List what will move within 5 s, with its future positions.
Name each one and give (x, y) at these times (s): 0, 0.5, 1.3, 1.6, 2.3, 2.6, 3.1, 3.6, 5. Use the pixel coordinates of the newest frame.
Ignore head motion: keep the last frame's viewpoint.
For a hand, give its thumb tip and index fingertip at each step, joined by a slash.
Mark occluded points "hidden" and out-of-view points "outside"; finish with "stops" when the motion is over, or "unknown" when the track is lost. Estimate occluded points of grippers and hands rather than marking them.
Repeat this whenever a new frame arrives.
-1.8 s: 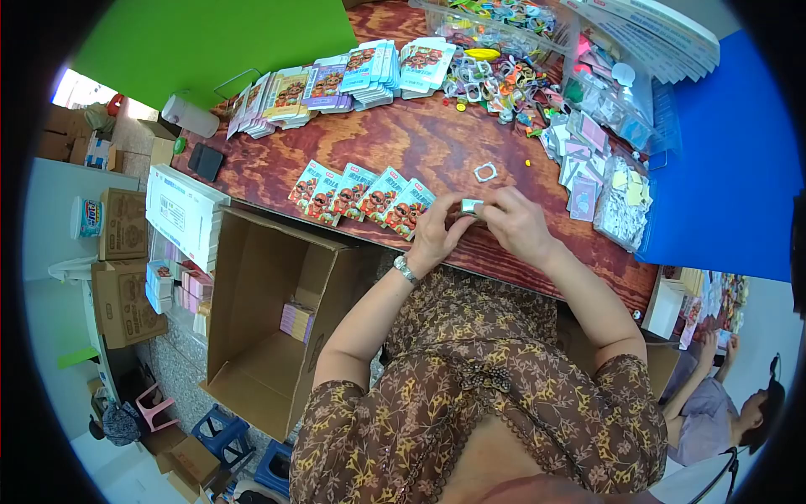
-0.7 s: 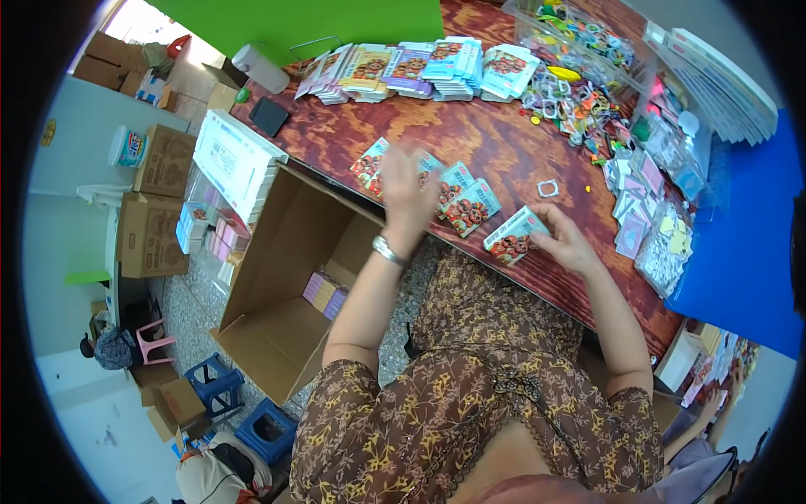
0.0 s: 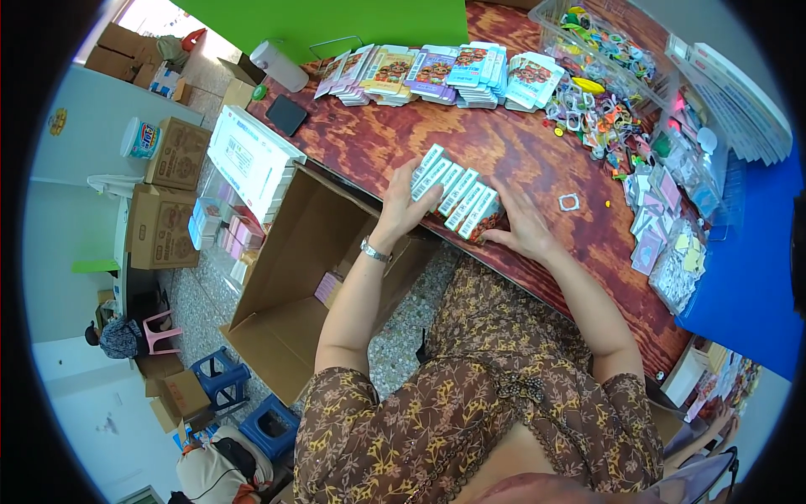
teal printed small box: (481, 214) (464, 204) (370, 158) stops
teal printed small box: (465, 207) (450, 199) (355, 153) stops
teal printed small box: (457, 193) (441, 185) (346, 147) stops
teal printed small box: (445, 185) (431, 177) (340, 141) (338, 144) stops
teal printed small box: (432, 176) (420, 172) (334, 136) (332, 138) (323, 139) stops
teal printed small box: (424, 165) (409, 166) (327, 128) (325, 129) (316, 136) stops
light blue printed carton: (474, 64) (474, 64) (474, 64) (474, 64) (480, 60) (485, 61) (480, 41) (535, 99) (603, 213)
left hand: (440, 191)/(420, 158) (417, 178)/(403, 178) (330, 130)/(326, 137) (330, 129)/(317, 128) (503, 94)/(470, 72) (492, 91)/(472, 77) (475, 70)/(466, 57) (500, 125)/(508, 95) (568, 224)/(545, 178)
right hand: (487, 234)/(496, 175) (469, 230)/(466, 163) (378, 178)/(387, 117) (397, 180)/(398, 120) (482, 254)/(475, 217) (486, 259)/(479, 226) (495, 266)/(491, 233) (543, 217)/(547, 195) (576, 219)/(590, 200)

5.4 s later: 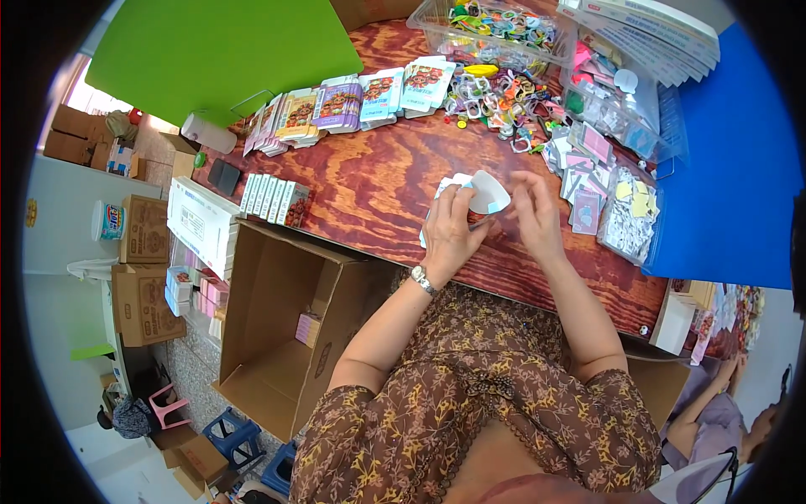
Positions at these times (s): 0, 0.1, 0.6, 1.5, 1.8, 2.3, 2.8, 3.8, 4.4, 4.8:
light blue printed carton: (482, 198) (484, 201) (474, 213) (537, 219) (531, 245) stops
light blue printed carton: hidden hidden hidden (464, 201) (465, 201) (471, 207) (469, 215) (501, 212) (546, 198) (546, 198)
left hand: (486, 221)/(472, 187) (486, 222)/(475, 190) (484, 226)/(461, 178) (483, 225)/(447, 178) (475, 224)/(442, 175) (484, 229)/(470, 197) (487, 230)/(461, 187) (490, 224)/(454, 171) (471, 227)/(436, 177) (471, 222)/(437, 181)
right hand: (502, 198)/(501, 186) (500, 196)/(496, 190) (497, 206)/(493, 191) (559, 198)/(558, 181) (528, 205)/(528, 182) (485, 224)/(481, 205) (487, 208)/(482, 200) (528, 197)/(529, 173) (510, 204)/(506, 180) (482, 218)/(477, 196)

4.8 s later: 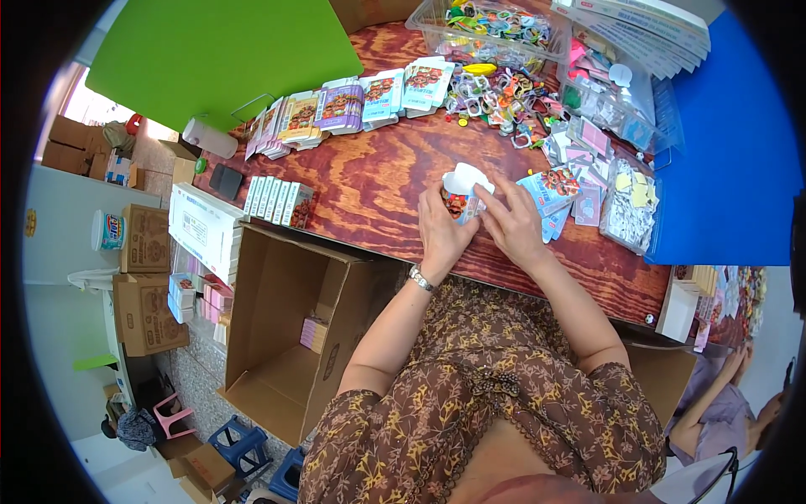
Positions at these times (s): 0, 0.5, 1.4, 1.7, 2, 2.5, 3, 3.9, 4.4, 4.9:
light blue printed carton: (462, 195) (481, 200) (475, 208) (501, 193) (527, 187) (518, 173) (518, 173) (518, 173) hidden hidden
light blue printed carton: hidden hidden hidden hidden (467, 193) (472, 198) (471, 201) (473, 197) (536, 190) (552, 198)
left hand: (476, 218)/(442, 178) (484, 226)/(469, 190) (475, 222)/(456, 177) (490, 227)/(456, 174) (478, 223)/(442, 178) (481, 215)/(455, 178) (481, 224)/(461, 179) (474, 216)/(449, 173) (480, 221)/(440, 176) (471, 220)/(437, 172)
right hand: (487, 213)/(482, 191) (502, 191)/(494, 187) (490, 215)/(491, 185) (524, 180)/(525, 161) (547, 168)/(549, 146) (484, 211)/(482, 189) (487, 198)/(484, 188) (485, 209)/(483, 183) (556, 165)/(554, 147) (517, 175)/(517, 146)

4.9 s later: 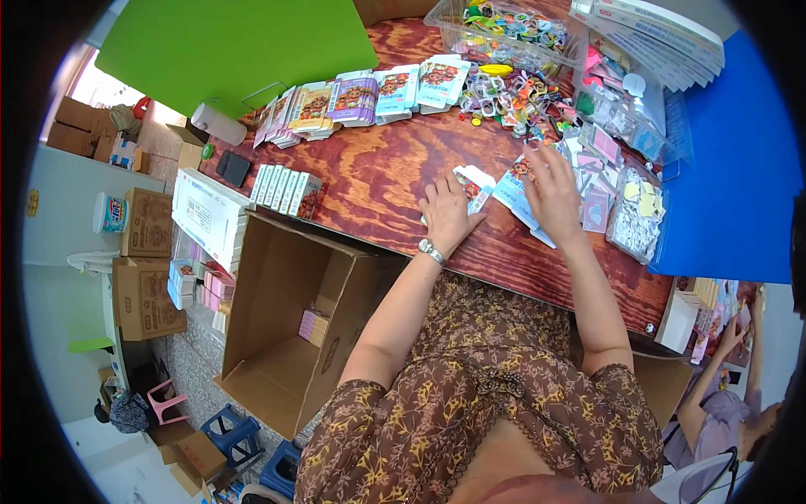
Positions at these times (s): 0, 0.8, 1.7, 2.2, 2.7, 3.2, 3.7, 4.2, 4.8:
light blue printed carton: (470, 192) (472, 197) (484, 209) (504, 207) (504, 209) (489, 211) (492, 215) (509, 217) (523, 227)
left hand: (479, 220)/(447, 170) (487, 228)/(459, 175) (492, 236)/(458, 186) (503, 223)/(473, 175) (501, 227)/(493, 196) (496, 228)/(475, 184) (487, 229)/(475, 186) (506, 228)/(481, 178) (485, 228)/(455, 179)
right hand: (529, 178)/(530, 149) (497, 201)/(489, 184) (493, 203)/(491, 185) (518, 198)/(520, 180) (512, 222)/(515, 204) (508, 212)/(505, 199) (508, 222)/(504, 203) (529, 210)/(531, 192) (522, 194)/(519, 170)

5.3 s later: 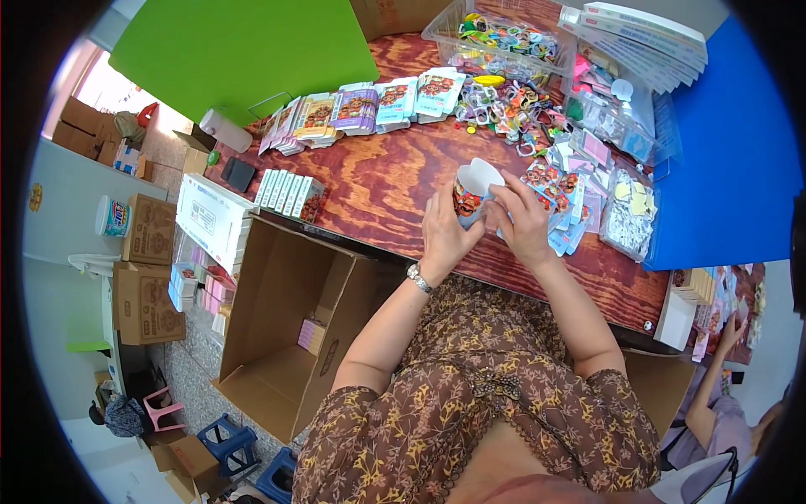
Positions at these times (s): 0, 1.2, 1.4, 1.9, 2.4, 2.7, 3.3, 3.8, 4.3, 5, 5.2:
light blue printed carton: (472, 194) (480, 204) (478, 204) (485, 206) (484, 209) (483, 212) (482, 212) (482, 219) (481, 221) (484, 224) (501, 225)
left hand: (479, 220)/(450, 177) (486, 223)/(461, 180) (476, 227)/(460, 179) (482, 228)/(465, 181) (481, 231)/(467, 182) (476, 234)/(466, 183) (473, 227)/(469, 184) (481, 240)/(473, 180) (482, 243)/(478, 185) (484, 248)/(491, 190) (493, 244)/(499, 193)
right hand: (492, 203)/(497, 185) (499, 214)/(494, 191) (496, 220)/(496, 187) (495, 202)/(495, 176) (499, 208)/(489, 192) (500, 210)/(489, 189) (497, 225)/(495, 185) (505, 225)/(501, 194) (505, 219)/(502, 198) (509, 227)/(501, 212) (513, 229)/(507, 213)

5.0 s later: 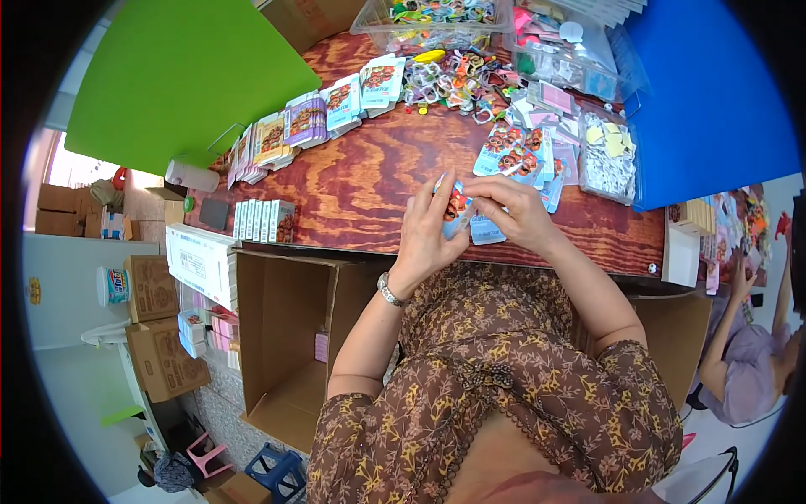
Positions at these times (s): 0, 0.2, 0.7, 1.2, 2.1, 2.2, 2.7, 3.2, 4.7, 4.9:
light blue printed carton: (453, 205) (472, 201) (473, 194) (497, 188) (501, 181) (487, 194) (510, 205) (510, 221) (522, 210) (507, 200)
left hand: (461, 229)/(452, 169) (469, 222)/(462, 169) (471, 210)/(473, 153) (496, 204)/(505, 149) (524, 237)/(477, 155) (528, 233)/(496, 161) (538, 209)/(516, 167) (541, 248)/(515, 176) (454, 203)/(437, 161) (516, 225)/(491, 159)
right hand: (479, 202)/(468, 189) (485, 203)/(475, 188) (489, 192)/(482, 166) (504, 196)/(511, 162) (553, 195)/(539, 173) (542, 205)/(529, 182) (562, 236)/(565, 217) (564, 248)/(564, 240) (549, 201)/(550, 187) (529, 207)/(530, 194)

